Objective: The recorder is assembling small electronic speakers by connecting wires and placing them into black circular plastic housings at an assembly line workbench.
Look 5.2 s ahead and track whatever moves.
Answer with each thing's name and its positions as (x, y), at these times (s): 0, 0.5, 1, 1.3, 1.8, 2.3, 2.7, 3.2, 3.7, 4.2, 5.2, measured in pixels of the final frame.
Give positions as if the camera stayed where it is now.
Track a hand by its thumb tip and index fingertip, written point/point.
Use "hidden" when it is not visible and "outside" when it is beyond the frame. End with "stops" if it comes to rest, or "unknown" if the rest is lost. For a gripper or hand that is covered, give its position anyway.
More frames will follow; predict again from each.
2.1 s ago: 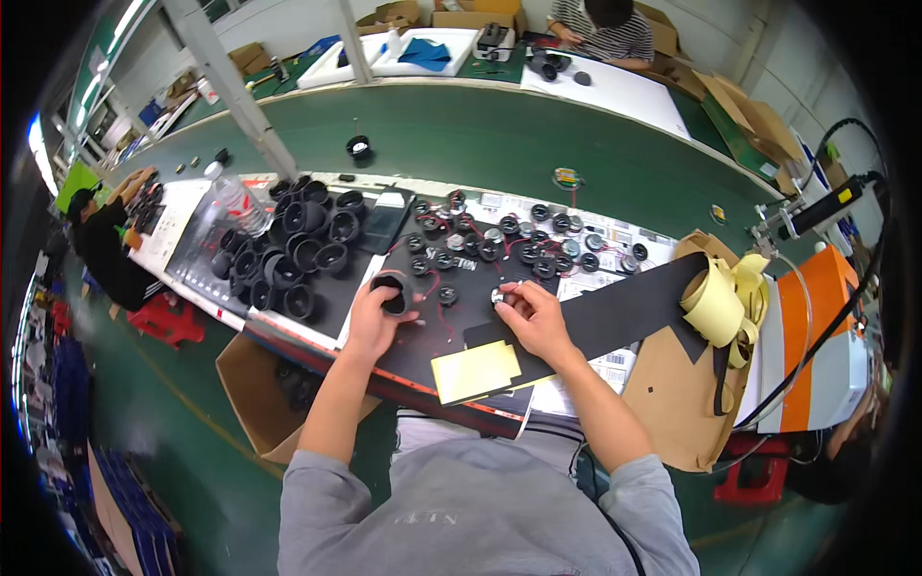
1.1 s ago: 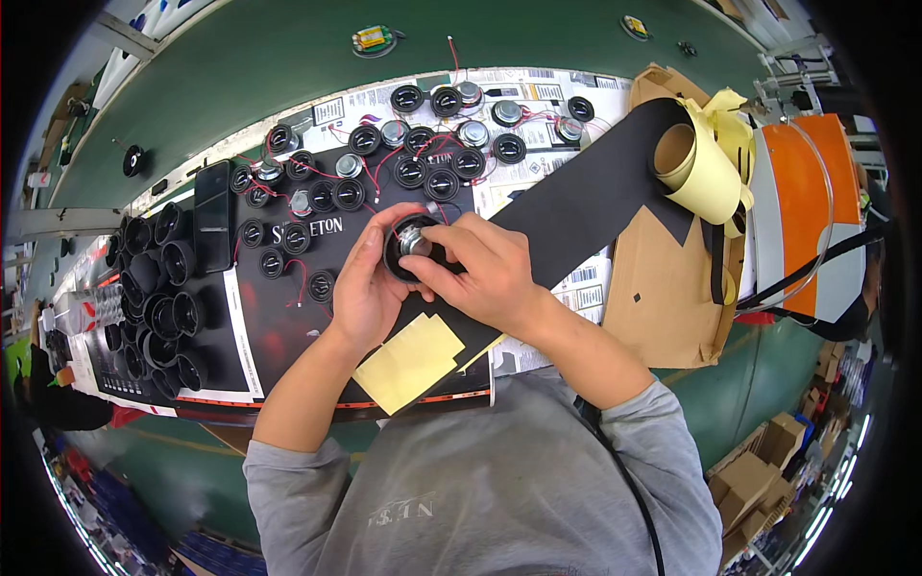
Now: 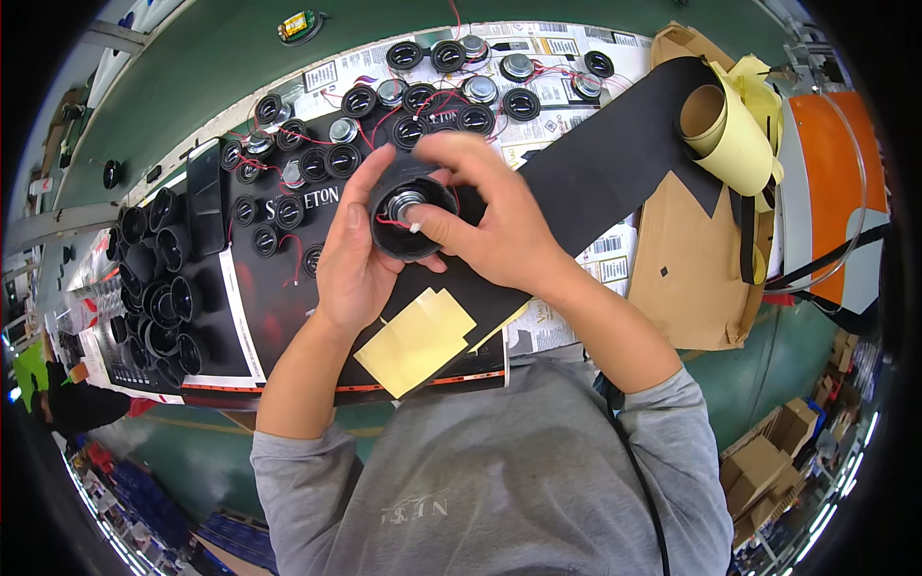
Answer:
black round plastic housing: (412, 217) (442, 172) (449, 161) (427, 167) (397, 157) (395, 158) (468, 201) (467, 195) (475, 202) (363, 154) (203, 92)
small speaker with red wire: (408, 207) hidden hidden hidden hidden (391, 207) (457, 233) (464, 226) (415, 199) (362, 173) hidden
left hand: (343, 197)/(393, 150) (416, 211)/(405, 176) (434, 204)/(426, 183) (426, 215)/(411, 195) (420, 204)/(400, 183) (418, 215)/(408, 170) (479, 241)/(473, 208) (479, 245)/(479, 193) (469, 238)/(474, 194) (359, 173)/(356, 135) (213, 38)/(193, 27)
right hand: (420, 197)/(424, 155) (425, 185)/(429, 160) (448, 153)/(414, 142) (427, 178)/(399, 173) (417, 185)/(399, 167) (484, 312)/(480, 281) (510, 330)/(488, 320) (483, 289)/(482, 281) (485, 215)/(494, 194) (447, 140)/(401, 151) (429, 143)/(395, 171)

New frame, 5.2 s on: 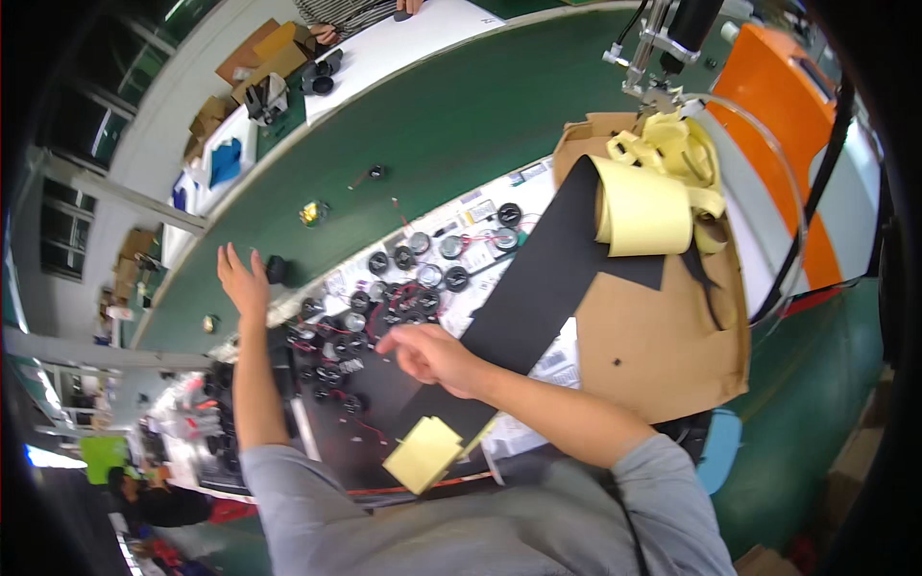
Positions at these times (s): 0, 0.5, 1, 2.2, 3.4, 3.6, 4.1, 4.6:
black round plastic housing: hidden hidden hidden (289, 448) (396, 350) (406, 348) stops
small speaker with red wire: (376, 171) (352, 195) (358, 433) (327, 436) (390, 333) (368, 367) (373, 358) (375, 355)
left hand: (253, 253)/(236, 245) (359, 198)/(351, 197) (378, 412)/(393, 414) (270, 448)/(266, 419) (353, 335)/(395, 317) (365, 337)/(400, 316) (365, 345)/(392, 313) (373, 350)/(396, 316)
right hand: (394, 331)/(382, 350) (389, 334)/(392, 344) (396, 410)/(379, 391) (386, 383)/(379, 364) (425, 326)/(421, 306) (410, 367)/(408, 349) (408, 364)/(413, 344) (405, 353)/(411, 338)

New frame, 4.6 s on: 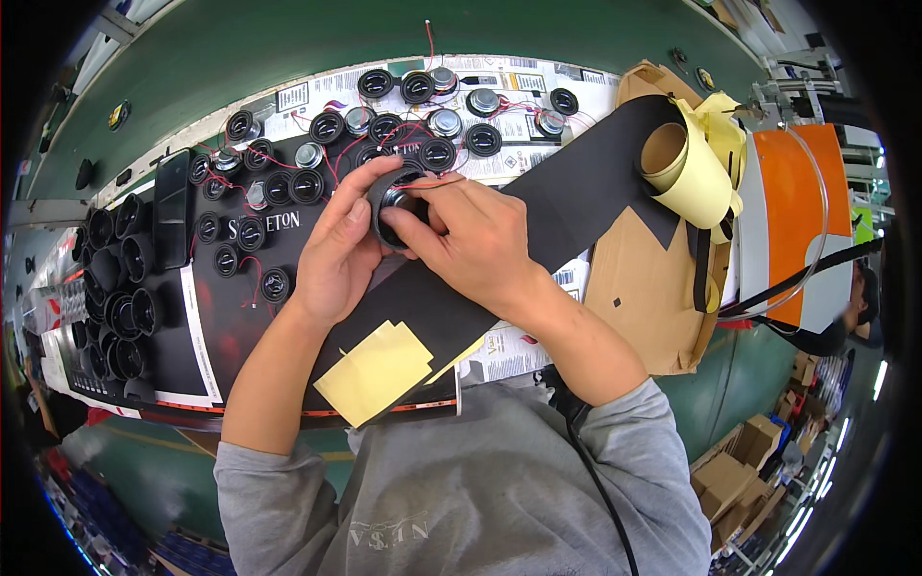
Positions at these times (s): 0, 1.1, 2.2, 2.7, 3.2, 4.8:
black round plastic housing: (402, 206) (410, 179) (406, 172) (379, 186) (414, 200) (287, 55)
small speaker with red wire: (405, 199) hidden hidden (372, 197) (407, 204) hidden
left hand: (359, 195)/(395, 157) (394, 208)/(384, 183) (407, 195)/(390, 174) (383, 192)/(386, 155) (427, 204)/(418, 178) (292, 45)/(282, 33)
right hand: (395, 214)/(415, 194) (405, 191)/(422, 164) (401, 207)/(406, 153) (450, 227)/(451, 200) (447, 321)/(413, 307) (453, 149)/(456, 157)

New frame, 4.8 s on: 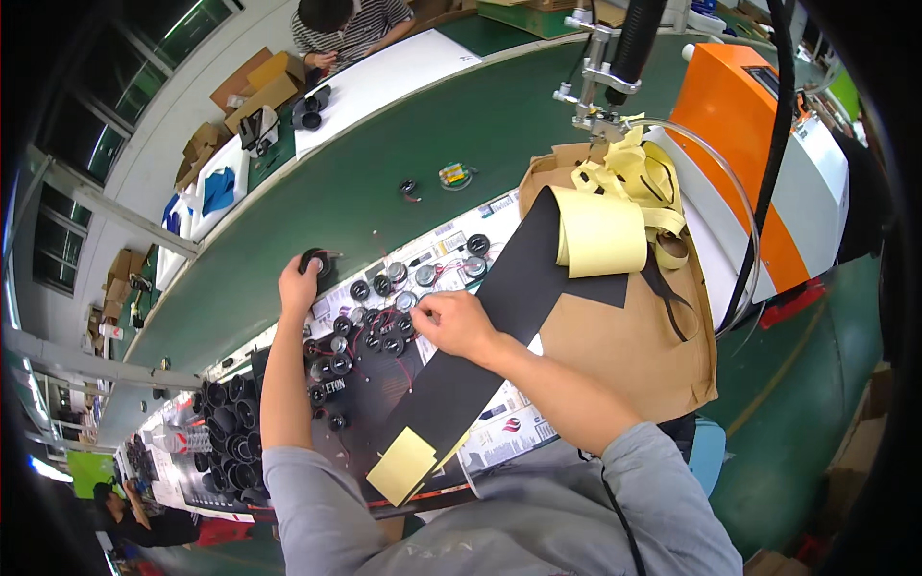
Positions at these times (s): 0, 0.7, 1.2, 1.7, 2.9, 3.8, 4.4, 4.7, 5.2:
black round plastic housing: (317, 265) (223, 345) stops
black round plastic housing: hidden hidden hidden hidden (369, 366) (380, 373) (356, 401) (346, 402) (335, 394)
small speaker with red wire: (408, 189) (392, 200) (379, 416) (379, 424) (377, 348) (356, 378) (377, 385) (380, 378) (358, 377)
left hand: (312, 264)/(304, 255) (385, 202)/(390, 205) (406, 406)/(409, 377) (270, 451)/(256, 439) (337, 354)/(366, 335) (347, 359)/(380, 345) (340, 405)/(377, 369) (320, 402)/(368, 379) (300, 385)/(333, 371)
right hand: (417, 314)/(425, 317) (430, 289)/(434, 272) (415, 404)/(402, 385) (412, 399)/(407, 388) (421, 319)/(411, 326) (388, 390)/(392, 372) (401, 391)/(409, 377) (399, 371)/(416, 373) (393, 373)/(385, 366)

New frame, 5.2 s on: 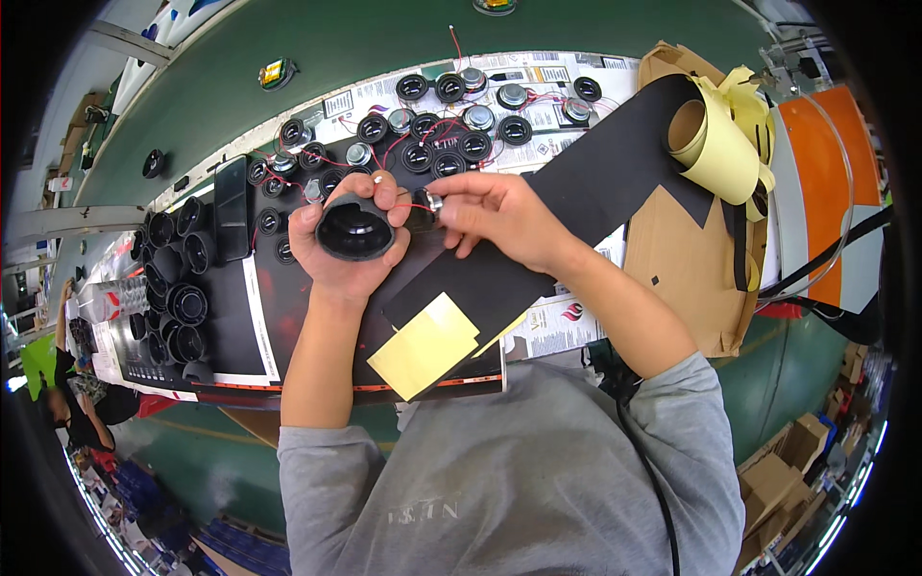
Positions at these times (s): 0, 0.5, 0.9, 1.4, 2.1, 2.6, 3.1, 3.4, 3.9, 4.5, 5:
black round plastic housing: (354, 229) (319, 199) (422, 206) (437, 212) (430, 209) (461, 229) (476, 225) (472, 229) (466, 226) (460, 223) (431, 198)
small speaker with red wire: (429, 203) (471, 168) (418, 215) (422, 214) (430, 206) (460, 234) (477, 223) (474, 225) (470, 215) (462, 211) hidden
thin black foam tape strip: hidden hidden hidden hidden hidden hidden (458, 366) (470, 359) (491, 226) hidden hidden
left hand: (295, 209)/(360, 191) (305, 175)/(346, 142) (374, 180)/(424, 158) (386, 184)/(437, 171) (441, 212)/(437, 167) (479, 233)/(487, 197) (486, 218)/(493, 190) (485, 219)/(492, 193) (466, 202)/(484, 186) (434, 196)/(457, 164) (442, 205)/(433, 185)
right hand: (443, 210)/(425, 198) (476, 187)/(470, 155) (436, 234)/(441, 210) (438, 233)/(437, 211) (449, 213)/(446, 204) (479, 302)/(464, 301) (507, 334)/(493, 323) (502, 315)/(503, 306) (488, 243)/(493, 234) (492, 176)/(464, 185) (464, 161)/(443, 157)

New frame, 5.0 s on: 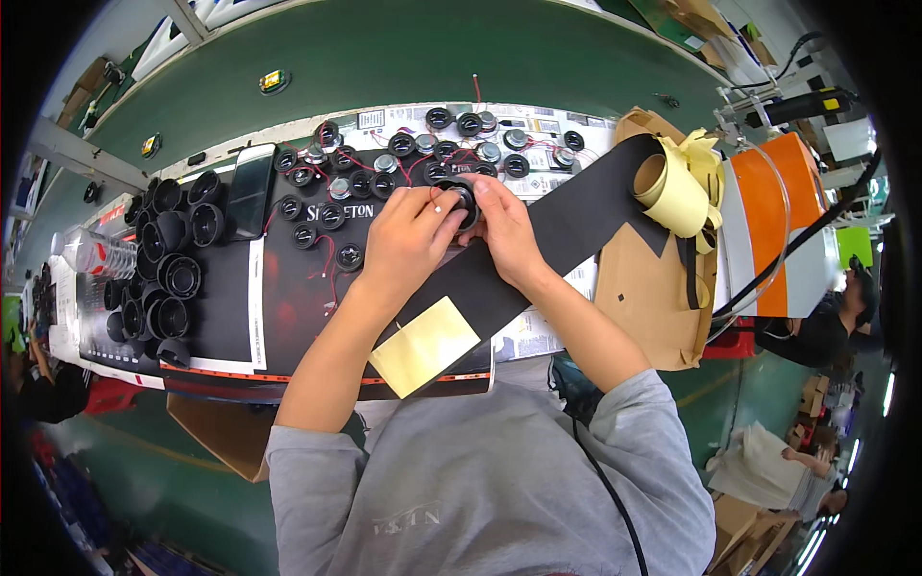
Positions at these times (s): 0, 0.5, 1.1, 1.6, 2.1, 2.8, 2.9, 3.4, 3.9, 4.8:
black round plastic housing: (455, 204) (469, 207) (505, 189) (580, 214) (408, 59) (374, 52) stops
black round plastic housing: hidden hidden hidden hidden hidden hidden hidden (210, 210) (467, 264) (446, 213)
small speaker with red wire: (671, 102) (671, 102) (671, 102) (671, 102) (671, 102) (671, 102) (671, 102) (671, 102) (671, 102) (497, 211)
left hand: (456, 217)/(453, 198) (458, 230)/(460, 215) (473, 227)/(478, 201) (444, 193)/(454, 172) (368, 70)/(359, 66) (258, 93)/(258, 81) (216, 160)/(211, 142) (213, 217)/(214, 196) (473, 265)/(489, 252) (461, 204)/(473, 172)
right hand: (478, 184)/(457, 181) (464, 212)/(461, 192) (476, 191)/(473, 173) (468, 188)/(463, 143) (530, 156)/(526, 152) (521, 163)/(519, 161) (522, 162)/(522, 162) (519, 161)/(518, 160) (543, 103)/(539, 91) (491, 196)/(486, 201)

